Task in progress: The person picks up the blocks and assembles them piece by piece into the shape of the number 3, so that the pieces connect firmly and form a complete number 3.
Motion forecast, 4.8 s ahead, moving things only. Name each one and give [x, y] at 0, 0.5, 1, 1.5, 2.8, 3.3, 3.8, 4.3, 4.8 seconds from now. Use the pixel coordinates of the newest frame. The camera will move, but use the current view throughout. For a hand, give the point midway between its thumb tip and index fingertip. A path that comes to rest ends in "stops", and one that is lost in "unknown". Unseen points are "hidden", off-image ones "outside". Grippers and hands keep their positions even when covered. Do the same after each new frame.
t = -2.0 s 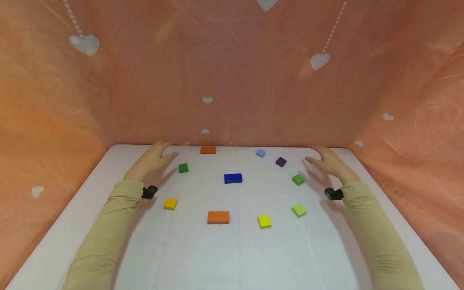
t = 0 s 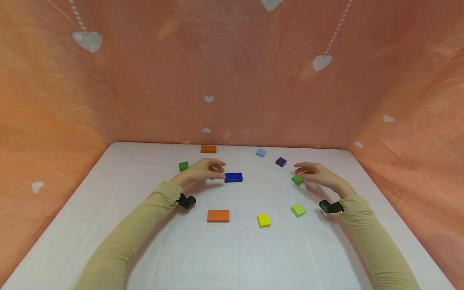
dark blue rectangular block: [233, 177] [233, 177] [233, 177] [233, 178] [214, 168] [213, 171] [218, 172] stops
green square block: [298, 180] [298, 180] [298, 180] [296, 179] [266, 168] [249, 171] [237, 171] [233, 175] [231, 176]
left hand: [222, 172] [226, 175] [228, 177] [227, 179] [208, 170] [207, 172] [212, 174] stops
right hand: [294, 172] [294, 178] [294, 178] [293, 180] [263, 170] [246, 172] [233, 174] [229, 176] [227, 177]

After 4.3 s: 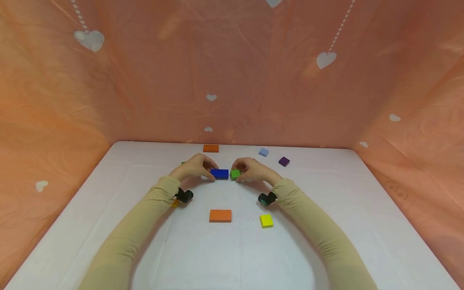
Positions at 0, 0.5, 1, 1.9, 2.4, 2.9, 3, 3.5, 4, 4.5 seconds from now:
right hand: [231, 175] [229, 176] [232, 174] [232, 176] [232, 176] [232, 175] [233, 173] [245, 161] [262, 152] [279, 153]

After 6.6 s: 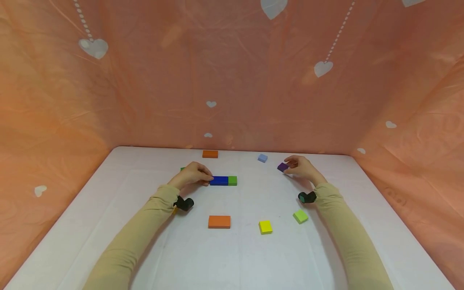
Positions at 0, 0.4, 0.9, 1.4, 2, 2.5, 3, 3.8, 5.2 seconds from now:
purple square block: [283, 167] [283, 167] [283, 167] [283, 167] [274, 163] [260, 163] [247, 167] [239, 172] [238, 173]
right hand: [282, 167] [281, 167] [281, 168] [282, 167] [273, 164] [259, 164] [245, 168] [238, 172] [237, 174]

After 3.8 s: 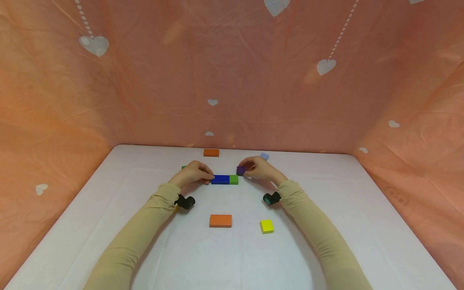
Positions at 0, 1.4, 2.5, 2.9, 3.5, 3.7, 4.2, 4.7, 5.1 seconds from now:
right hand: [239, 171] [238, 173] [239, 172] [249, 162] [275, 171] [284, 178] [296, 199] [297, 211] [297, 213]

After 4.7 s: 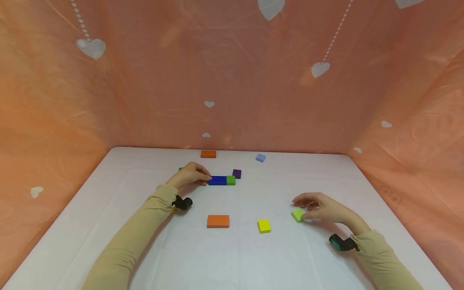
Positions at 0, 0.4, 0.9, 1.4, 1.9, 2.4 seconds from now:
light lime green square block: [299, 215] [299, 215] [299, 215] [298, 214] [286, 202] [269, 193]
right hand: [294, 211] [294, 213] [295, 214] [295, 215] [284, 203] [267, 194]

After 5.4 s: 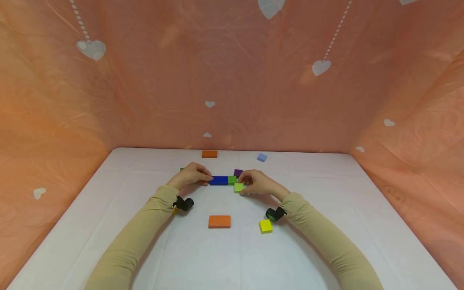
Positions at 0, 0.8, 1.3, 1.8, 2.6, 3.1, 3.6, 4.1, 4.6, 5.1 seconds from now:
bright yellow square block: [265, 226] [265, 226] [265, 226] [265, 226] [265, 226] [265, 226] [266, 226] [265, 225] [261, 215] [249, 204]
right hand: [236, 189] [236, 189] [245, 185] [257, 188] [264, 215] [262, 225] [261, 226] [260, 227] [257, 216] [245, 206]

